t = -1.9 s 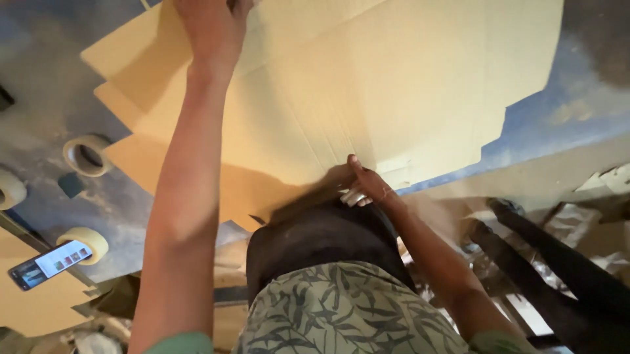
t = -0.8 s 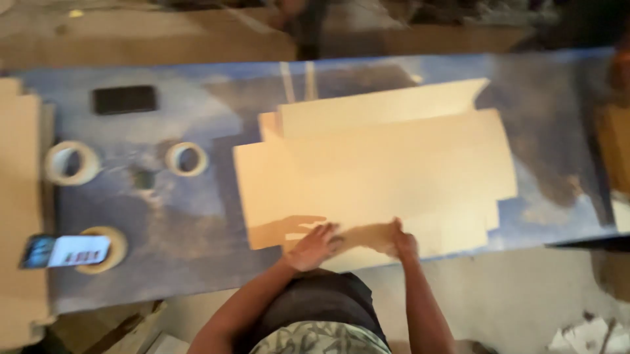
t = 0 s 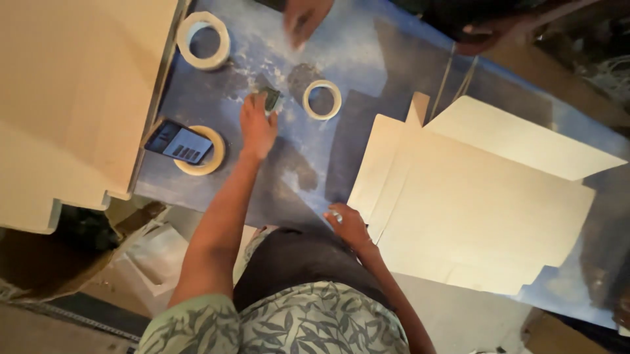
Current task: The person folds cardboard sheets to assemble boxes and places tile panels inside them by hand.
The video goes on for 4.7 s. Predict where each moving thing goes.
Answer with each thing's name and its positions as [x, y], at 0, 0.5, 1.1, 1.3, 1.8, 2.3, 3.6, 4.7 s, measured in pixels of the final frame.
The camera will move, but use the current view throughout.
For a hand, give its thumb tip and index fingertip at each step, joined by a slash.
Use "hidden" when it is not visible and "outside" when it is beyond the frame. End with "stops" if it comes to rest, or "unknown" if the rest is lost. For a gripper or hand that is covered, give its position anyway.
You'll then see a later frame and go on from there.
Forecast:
dark green corner protector: [270, 98] [306, 132] [338, 141] [325, 149] [370, 225] [398, 266] [386, 248] [400, 230]
left hand: [273, 113]/[265, 93] [298, 134]/[294, 134] [313, 141]/[312, 151] [304, 146]/[300, 160] [357, 217]/[345, 221] [371, 280]/[372, 273] [363, 241]/[363, 237] [376, 234]/[377, 223]
right hand: [324, 214]/[329, 207] [333, 210]/[337, 202] [373, 145]/[372, 138] [364, 127]/[385, 110] [362, 228]/[359, 222] [377, 266]/[371, 258] [375, 277]/[374, 265] [389, 283]/[384, 279]

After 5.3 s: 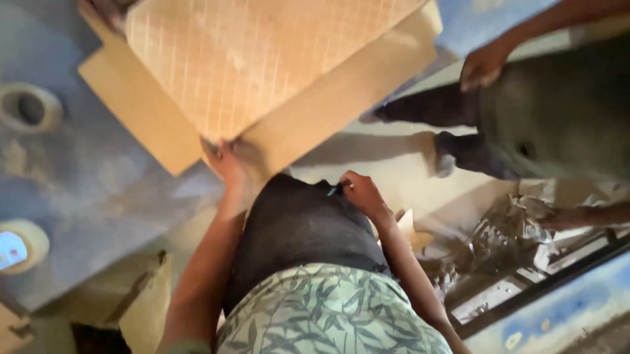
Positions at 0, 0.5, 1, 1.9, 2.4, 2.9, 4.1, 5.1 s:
die-cut cardboard box sheet with yellow outside: [276, 88] [276, 88] [276, 88] [276, 71] [281, 65] [298, 72] [248, 61] [227, 22]
dark green corner protector: [212, 148] [218, 157] [217, 164] [217, 154] hidden hidden hidden hidden
dark green corner protector: [335, 190] [463, 32] [438, 56] [445, 46] hidden hidden hidden hidden
tile panel with lattice-patterned back: [266, 49] [266, 49] [266, 49] [266, 49] [266, 49] [266, 49] [255, 50] [221, 29]
left hand: [221, 135]/[202, 131] [228, 155]/[220, 153] [212, 162]/[217, 162] [212, 157]/[179, 180] [238, 147]/[214, 128] [236, 142]/[204, 122] [256, 111]/[225, 140] unknown
right hand: [348, 181]/[342, 175] [458, 35]/[458, 37] [443, 53]/[441, 50] [448, 45]/[458, 48] [450, 41]/[454, 15] [438, 58]/[440, 19] [356, 72]/[360, 44] [285, 89]/[279, 61]

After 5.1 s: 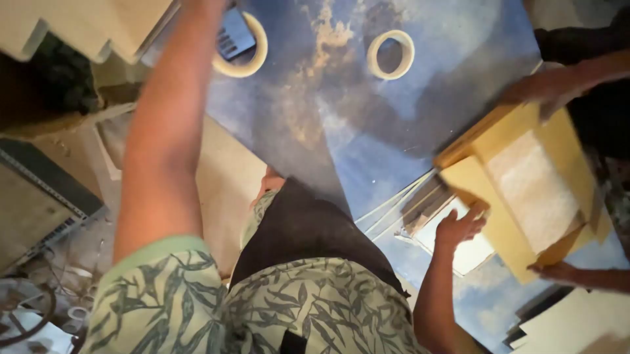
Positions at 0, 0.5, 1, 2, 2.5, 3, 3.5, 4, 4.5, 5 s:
die-cut cardboard box sheet with yellow outside: [527, 182] [607, 148] hidden hidden hidden hidden hidden hidden hidden hidden
die-cut cardboard box sheet: [74, 22] hidden hidden [503, 262] [539, 276] [533, 261] [501, 238] [450, 213] [409, 239] hidden
right hand: [452, 211]/[477, 204] [422, 174]/[446, 164] [466, 202]/[495, 171] [398, 266]/[391, 282] [424, 272]/[395, 270] [421, 262]/[394, 267] [455, 267]/[418, 261] [377, 198]/[373, 214] [254, 179]/[261, 168] [198, 153]/[216, 143]

